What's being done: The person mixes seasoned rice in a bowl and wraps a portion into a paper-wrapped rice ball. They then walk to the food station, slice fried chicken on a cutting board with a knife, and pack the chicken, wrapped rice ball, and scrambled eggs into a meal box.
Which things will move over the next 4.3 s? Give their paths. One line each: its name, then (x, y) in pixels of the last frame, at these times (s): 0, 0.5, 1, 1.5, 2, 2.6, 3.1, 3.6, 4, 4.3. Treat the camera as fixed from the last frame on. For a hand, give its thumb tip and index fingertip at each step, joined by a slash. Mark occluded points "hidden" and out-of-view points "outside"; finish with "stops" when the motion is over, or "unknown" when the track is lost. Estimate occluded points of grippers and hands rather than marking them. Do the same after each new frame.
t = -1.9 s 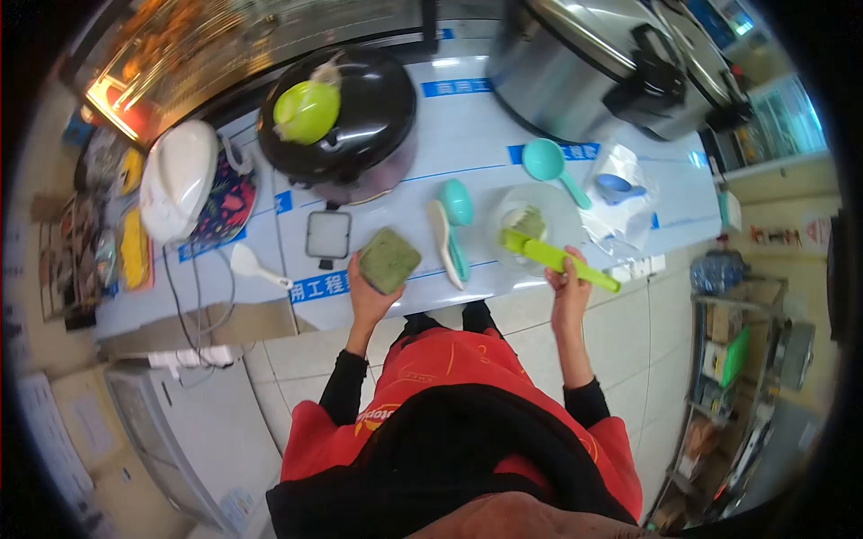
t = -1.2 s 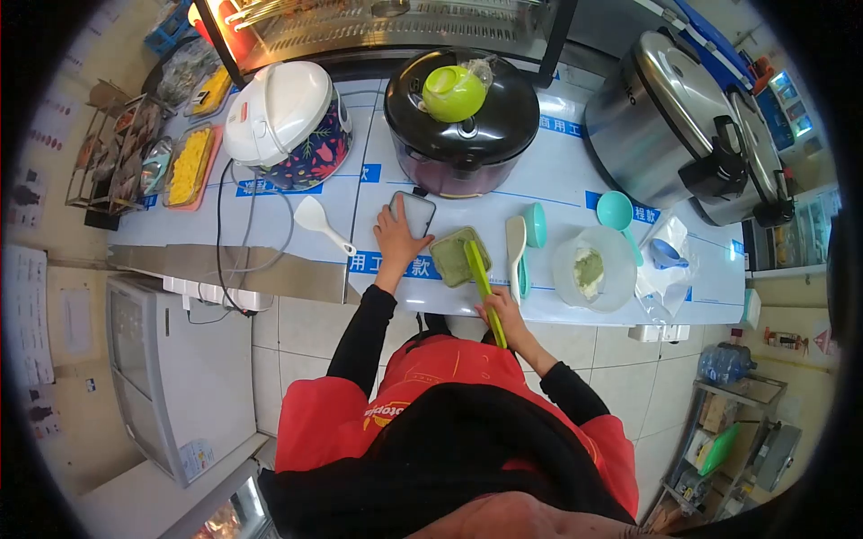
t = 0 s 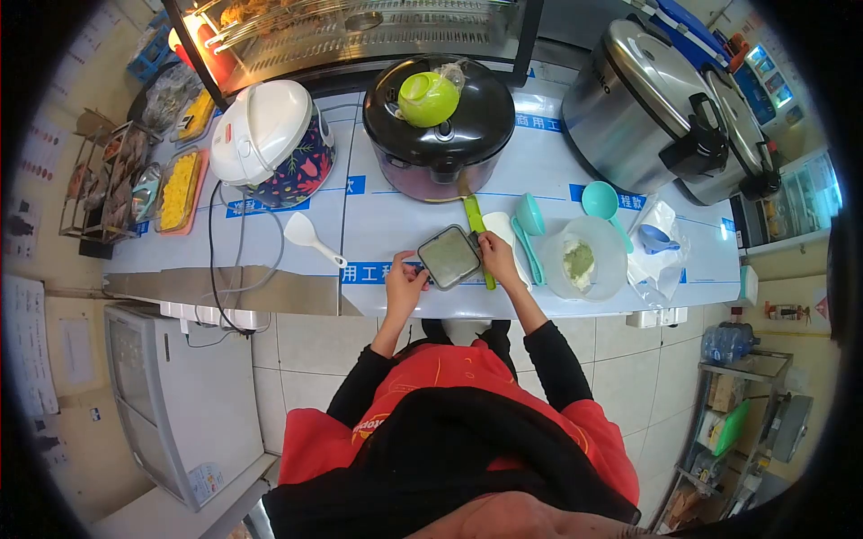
teal ladle-shaped rice mold: (529, 218) (529, 218) (529, 218) (529, 218) (529, 218) (536, 218) (511, 206) (485, 313) (528, 249) (553, 237)
white rice paddle: (502, 232) (502, 232) (502, 232) (502, 232) (502, 232) (502, 232) (502, 232) (500, 224) (616, 210) (584, 259)
left hand: (428, 272)/(416, 255) (421, 274)/(419, 274) (415, 265)/(412, 264) (413, 264)/(412, 263) (422, 257)/(413, 241) (544, 266)/(533, 260) (527, 255)/(517, 254) (546, 327)/(533, 324) (564, 281)/(550, 281) (570, 265)/(561, 258)
right hand: (482, 236)/(480, 237) (482, 246)/(477, 259) (479, 248)/(473, 258) (478, 249)/(475, 255) (460, 249)/(476, 226) (579, 306)/(572, 292) (637, 307)/(632, 304) (506, 255)/(507, 246) (629, 214)/(633, 201) (586, 274)/(597, 269)

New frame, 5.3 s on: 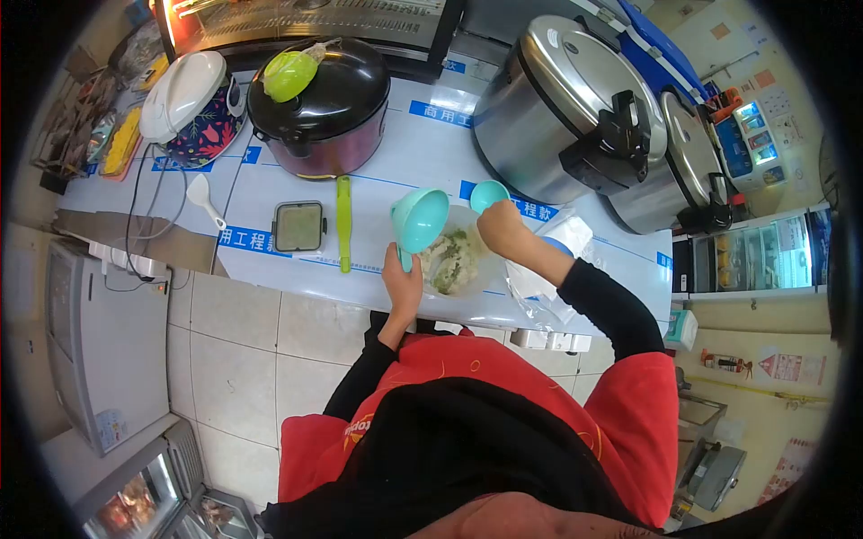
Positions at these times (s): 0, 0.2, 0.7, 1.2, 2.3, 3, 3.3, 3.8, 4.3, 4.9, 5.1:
white rice paddle: (465, 243) (460, 250) (447, 268) hidden (452, 248) (437, 269) (445, 274) (449, 262) (454, 239) (442, 260) (438, 267)
portion of green seasoned rice: (450, 260) (440, 271) (440, 261) (443, 266) (448, 248) (443, 262) (445, 258) (441, 254) (442, 269) (446, 277) (441, 282)
right hand: (481, 242)/(489, 240) (465, 273)/(467, 271) (460, 274)/(468, 271) (464, 248)/(467, 247) (463, 259)/(478, 262) (454, 278)/(463, 278) (468, 277)/(473, 278) (466, 262)/(473, 268) (474, 241)/(476, 241) (479, 261)/(483, 263) (468, 281)/(471, 284)

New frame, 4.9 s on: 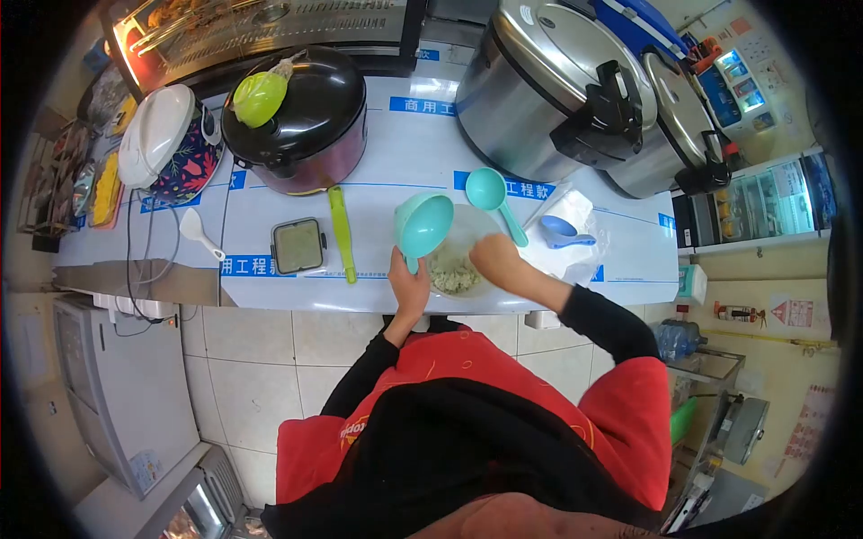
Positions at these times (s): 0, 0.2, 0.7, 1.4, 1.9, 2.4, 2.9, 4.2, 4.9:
teal ladle-shaped rice mold: (423, 225) (424, 227) (426, 218) (449, 233) (449, 233) (449, 233) (449, 233) (449, 233) (391, 224)
white rice paddle: (447, 257) (444, 265) (464, 249) (464, 249) (464, 249) (464, 249) (464, 249) (464, 249) (452, 254)
blue plastic rice mold scoop: (562, 233) (562, 233) (562, 233) (627, 224) stops
white wrapping paper sheet: hidden hidden hidden hidden (548, 223) (559, 212) (607, 191) (556, 244) (554, 236)
portion of green seasoned rice: (453, 272) (448, 279) (455, 257) stops
left hand: (420, 252)/(411, 243) (420, 255)/(413, 246) (422, 256)/(411, 250) (542, 255)/(537, 235) (592, 221)/(598, 210) (590, 217)/(588, 209) (581, 212)/(580, 203) (511, 272)/(504, 269) (431, 270)/(419, 266)
right hand: (484, 254)/(488, 255) (475, 276)/(479, 278) (535, 247)/(536, 236) (634, 247)/(636, 240) (585, 184)/(581, 176) (586, 181)/(584, 180) (657, 174)/(660, 167) (577, 249)/(576, 235) (476, 281)/(479, 281)

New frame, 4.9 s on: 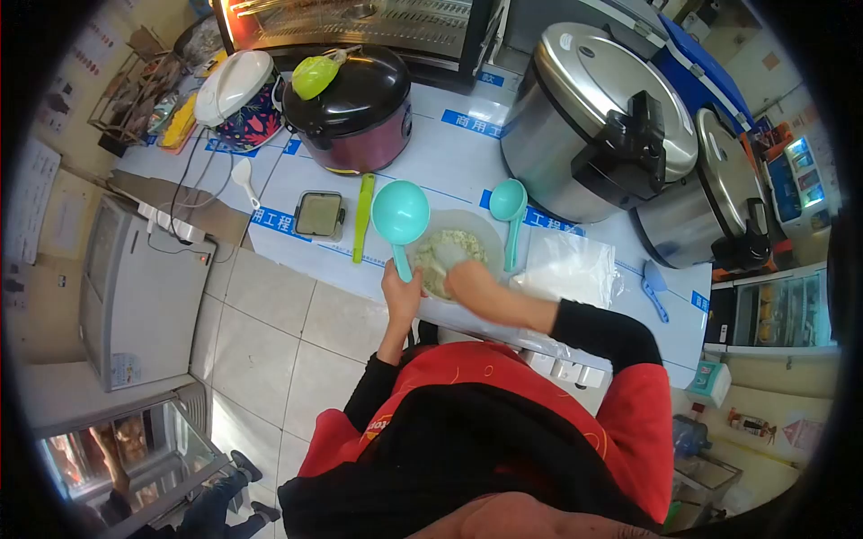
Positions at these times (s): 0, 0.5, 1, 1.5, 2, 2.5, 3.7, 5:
teal ladle-shaped rice mold: (401, 214) (417, 221) (417, 224) (398, 227) (437, 272) (452, 265) (421, 230) (436, 260)
white rice paddle: (449, 259) (443, 268) (454, 280) (475, 278) (496, 279) (475, 277) (470, 247) (507, 281)
translucent plastic mixing bowl: (454, 255) (462, 266) (466, 272) (466, 268) (466, 268) (466, 268) (467, 269) (474, 270)
portion of green seasoned rice: (446, 259) (450, 268) (451, 268) (454, 265) (475, 269) (472, 287) (422, 228) (440, 262)
left hand: (422, 266)/(413, 260) (421, 266)/(415, 263) (426, 264)/(421, 259) (401, 283)/(392, 283) (417, 330)/(408, 310) (444, 317)/(438, 309) (438, 291)/(427, 286) (426, 325)/(415, 324)
right hand: (460, 289)/(464, 289) (467, 280)/(468, 282) (464, 283)/(472, 286) (487, 283)/(485, 278) (511, 291)/(507, 278) (509, 313)/(498, 292) (485, 270)/(486, 270) (521, 294)/(511, 292)

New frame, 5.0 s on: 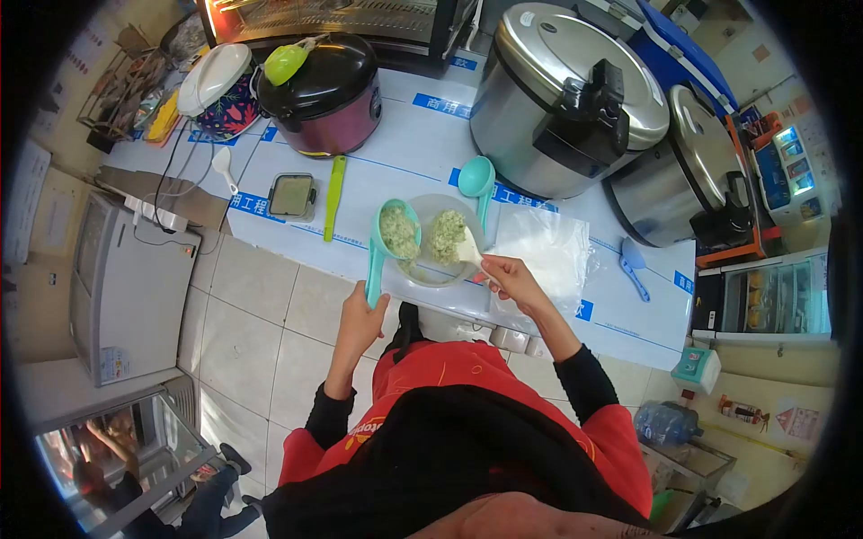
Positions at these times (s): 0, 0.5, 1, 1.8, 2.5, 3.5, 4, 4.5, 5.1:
teal ladle-shaped rice mold: (396, 230) (411, 236) (414, 238) (397, 212) (395, 212) (411, 237) (397, 225) (555, 277) (537, 263)
white rice paddle: (469, 251) (431, 245) (436, 241) (435, 280) (430, 248) (463, 232) (452, 232) (443, 239) (443, 239)
portion of green seasoned rice: (399, 230) (429, 237) (428, 239) (390, 201) (391, 200) (414, 236) (402, 214) (567, 270) (558, 268)
left hand: (386, 294)/(377, 294) (418, 292)/(407, 296) (410, 295)/(403, 296) (401, 261)/(394, 259) (404, 261)/(398, 259) (420, 307)/(413, 311) (410, 289)/(400, 291) (514, 328)/(527, 300) (496, 313)/(513, 298)
right hand: (483, 263)/(475, 263) (449, 293)/(449, 272) (470, 284)/(463, 266) (452, 277)/(456, 279) (448, 230)/(448, 243) (476, 281)/(475, 255) (477, 258)/(477, 227) (583, 276)/(571, 279) (566, 270)/(569, 250)

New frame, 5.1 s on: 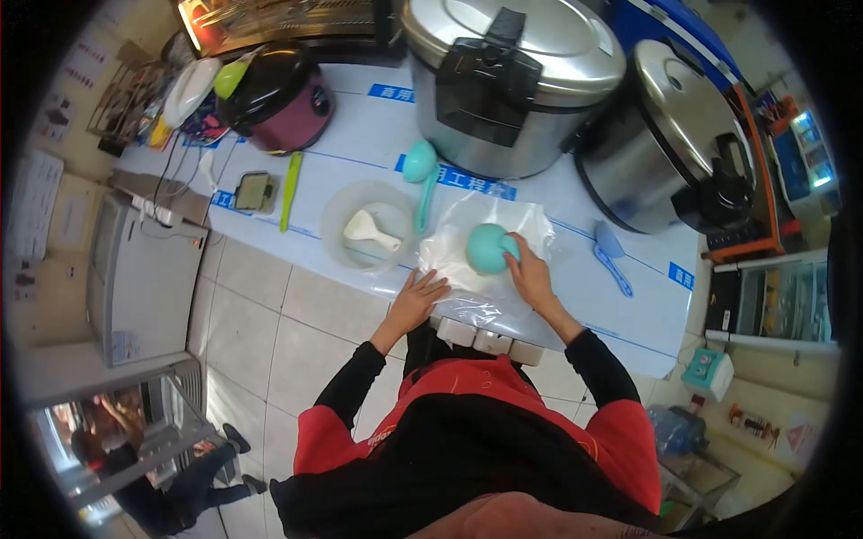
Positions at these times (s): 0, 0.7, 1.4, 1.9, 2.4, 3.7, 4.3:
teal ladle-shaped rice mold: (491, 249) (352, 224) (352, 224) (352, 224) (352, 224) (352, 224) hidden
white wrapping paper sheet: (483, 244) (488, 246) (488, 251) (490, 257) (487, 262) (537, 293) (684, 424)
portion of green seasoned rice: (497, 254) (488, 253) (491, 244) (491, 258) (490, 262) (546, 298) (693, 431)
left hand: (432, 302)/(449, 287) (436, 294)/(446, 283) (487, 287)/(500, 266) (489, 254)/(504, 235) (455, 270)/(465, 259) (550, 302)/(543, 283) (684, 438)/(688, 423)
right hand: (501, 256)/(505, 233) (522, 310)/(526, 291) (513, 217)/(516, 198) (510, 275)/(510, 269) (512, 289)/(514, 281) (534, 312)/(566, 297) (694, 435)/(704, 427)

